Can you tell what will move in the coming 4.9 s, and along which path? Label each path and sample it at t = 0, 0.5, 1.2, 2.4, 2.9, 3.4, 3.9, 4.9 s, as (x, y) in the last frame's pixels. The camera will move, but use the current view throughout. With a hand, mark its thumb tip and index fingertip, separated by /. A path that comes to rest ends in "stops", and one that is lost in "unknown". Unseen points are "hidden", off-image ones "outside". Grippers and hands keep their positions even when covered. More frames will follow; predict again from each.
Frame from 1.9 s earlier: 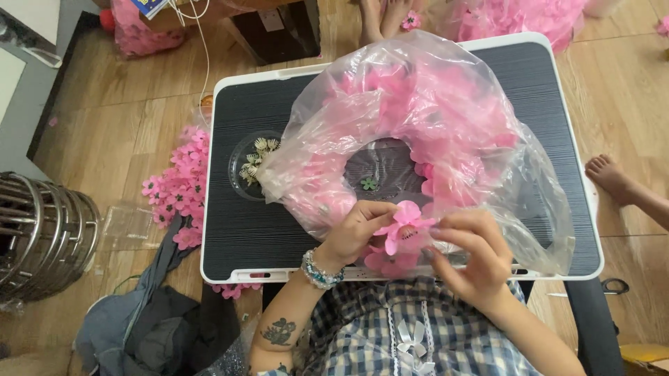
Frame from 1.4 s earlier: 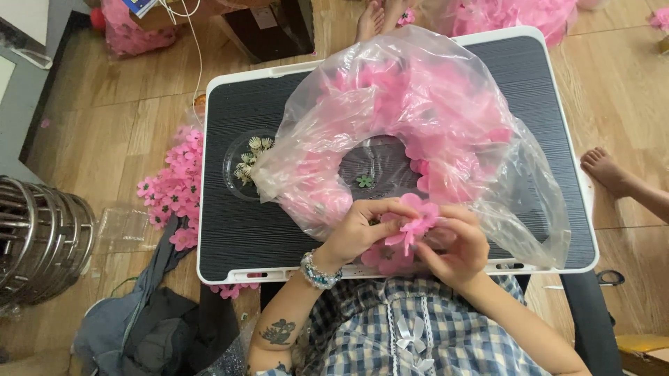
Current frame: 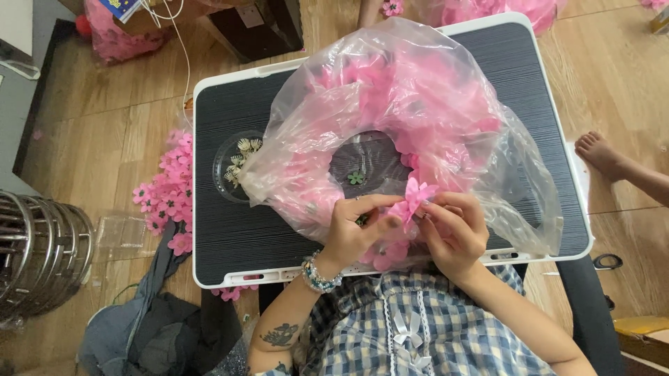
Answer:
pink artificial flower: (413, 204) (412, 202) (421, 196) (414, 198) (414, 197) (413, 199) (412, 205) (426, 211)
small green plastic calyx: (362, 220) hidden hidden hidden hidden hidden hidden (399, 209)
left hand: (406, 222)/(405, 200) (392, 198)/(399, 190) (405, 224)/(400, 210) (394, 204)/(396, 205) (394, 203)/(398, 202) (399, 217)/(386, 199) (376, 202)/(389, 201) (401, 216)/(401, 195)
right hand: (418, 209)/(422, 200) (423, 209)/(429, 201) (421, 203)/(432, 196) (417, 206)/(423, 204) (415, 207)/(422, 204) (416, 209)/(426, 200) (419, 212)/(428, 198) (434, 220)/(430, 203)

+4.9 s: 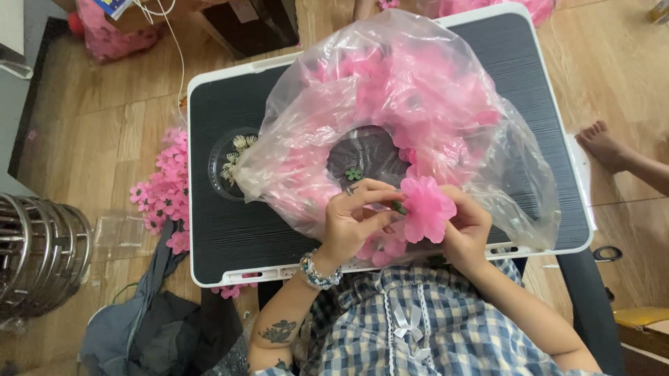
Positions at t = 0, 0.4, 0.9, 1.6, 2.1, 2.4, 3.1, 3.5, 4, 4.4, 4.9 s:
pink artificial flower: (425, 209) (418, 215) (416, 210) (416, 210) (417, 209) (417, 209) (413, 206) (416, 208) (412, 211) stops
left hand: (400, 214)/(400, 192) (407, 222)/(410, 204) (406, 217)/(407, 193) (402, 212)/(404, 204) (404, 212)/(404, 203) (407, 213)/(408, 195) (397, 213)/(408, 198) (401, 216)/(405, 201) (402, 216)/(400, 205) stops
right hand: (433, 218)/(428, 200) (427, 225)/(425, 209) (417, 218)/(420, 205) (417, 220)/(424, 206) (417, 219)/(424, 206) (416, 219)/(427, 205) (416, 221)/(429, 203) (418, 218)/(428, 204) (413, 221)/(420, 210) (412, 221)/(420, 209) (408, 220)/(418, 216)

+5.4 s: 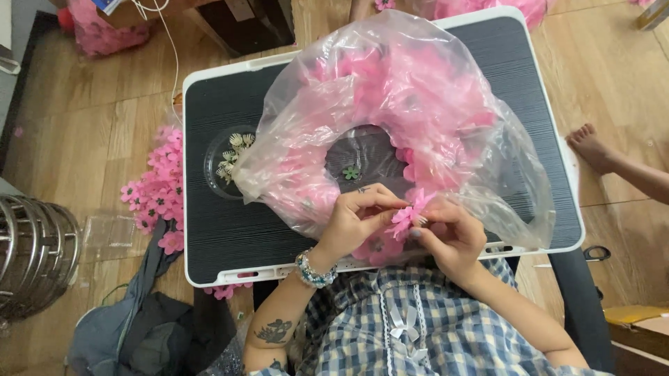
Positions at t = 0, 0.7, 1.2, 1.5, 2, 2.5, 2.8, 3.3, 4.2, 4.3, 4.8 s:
pink artificial flower: (411, 213) (424, 207) (423, 207) (419, 201) (413, 198) (426, 207) (421, 215) (419, 221) (416, 222) (416, 220) (421, 216)
small green plastic calyx: (408, 205) (419, 202) hidden hidden hidden (419, 206) (414, 215) (411, 219) (410, 220) (410, 218) (414, 215)
left hand: (401, 213)/(406, 202) (405, 227)/(406, 203) (407, 215)/(404, 205) (400, 206)/(402, 202) (403, 208)/(400, 204) (398, 209)/(408, 201) (408, 222)/(409, 214) (409, 224)/(407, 219) (409, 227)/(405, 220) (410, 225)/(406, 218) (414, 219)/(411, 217)
right hand: (409, 227)/(424, 216) (426, 220)/(441, 205) (414, 217)/(433, 206) (412, 215)/(424, 207) (409, 216)/(420, 208) (426, 218)/(437, 204) (420, 229)/(430, 211) (420, 229)/(427, 217) (421, 228)/(425, 227) (422, 225)/(426, 228) (419, 220)/(423, 225)

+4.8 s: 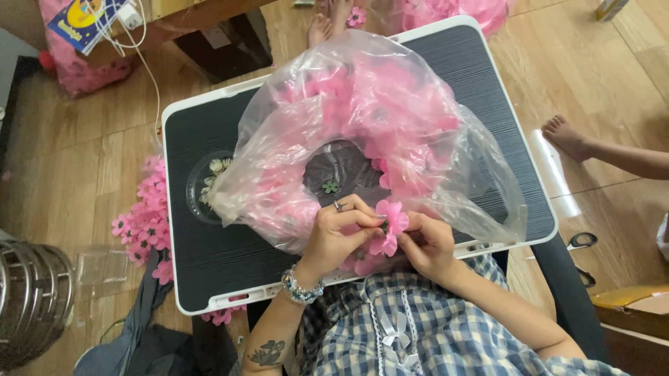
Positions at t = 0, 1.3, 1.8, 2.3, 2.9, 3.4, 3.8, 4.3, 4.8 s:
pink artificial flower: (391, 226) (381, 216) (370, 213) (373, 212) (378, 212) (382, 221) stops
left hand: (384, 230)/(381, 228) (380, 244)/(384, 204) (372, 226)/(370, 196) (371, 228)/(369, 195) (381, 228)/(376, 203) (382, 236)/(379, 217) stops
right hand: (390, 230)/(394, 234) (386, 228)/(398, 215) (405, 227)/(409, 217) (392, 226)/(402, 220) (395, 222)/(400, 222) (404, 216)/(408, 217) stops

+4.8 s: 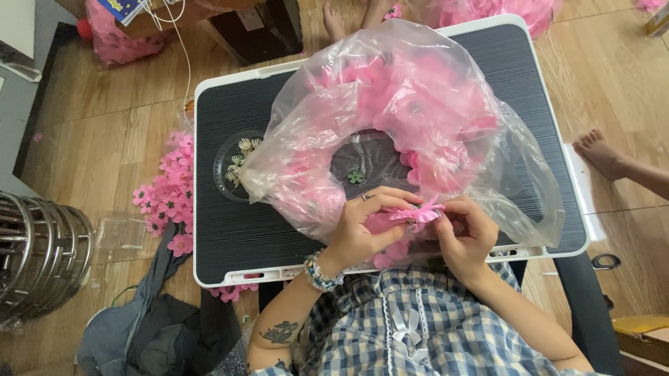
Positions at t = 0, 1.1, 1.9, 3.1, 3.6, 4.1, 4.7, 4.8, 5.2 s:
left hand: (414, 227)/(414, 212) (409, 230)/(415, 217) (405, 230)/(411, 217) (408, 224)/(409, 203) (410, 221)/(411, 204) (410, 217)/(412, 197) (407, 214)/(410, 200) (407, 214)/(409, 201) (413, 221)/(405, 200)
right hand: (436, 209)/(437, 210) (437, 205)/(435, 202) (429, 209)/(433, 199) (426, 211)/(427, 204) (425, 211)/(424, 204) (424, 211)/(422, 206) (429, 217)/(429, 211) (431, 216)/(432, 210) (422, 230)/(436, 223)

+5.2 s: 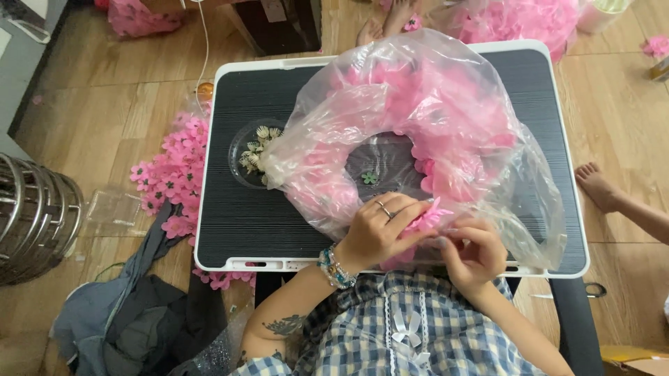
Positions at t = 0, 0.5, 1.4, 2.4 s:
pink artificial flower: (429, 219) (436, 222) (444, 232) (442, 240)
left hand: (433, 223)/(429, 202) (428, 234)/(431, 216) (438, 236)/(439, 228) (431, 245)/(438, 236)
right hand: (438, 234)/(453, 228) (430, 228)/(441, 220) (441, 241)/(446, 230) (443, 247)/(444, 240)

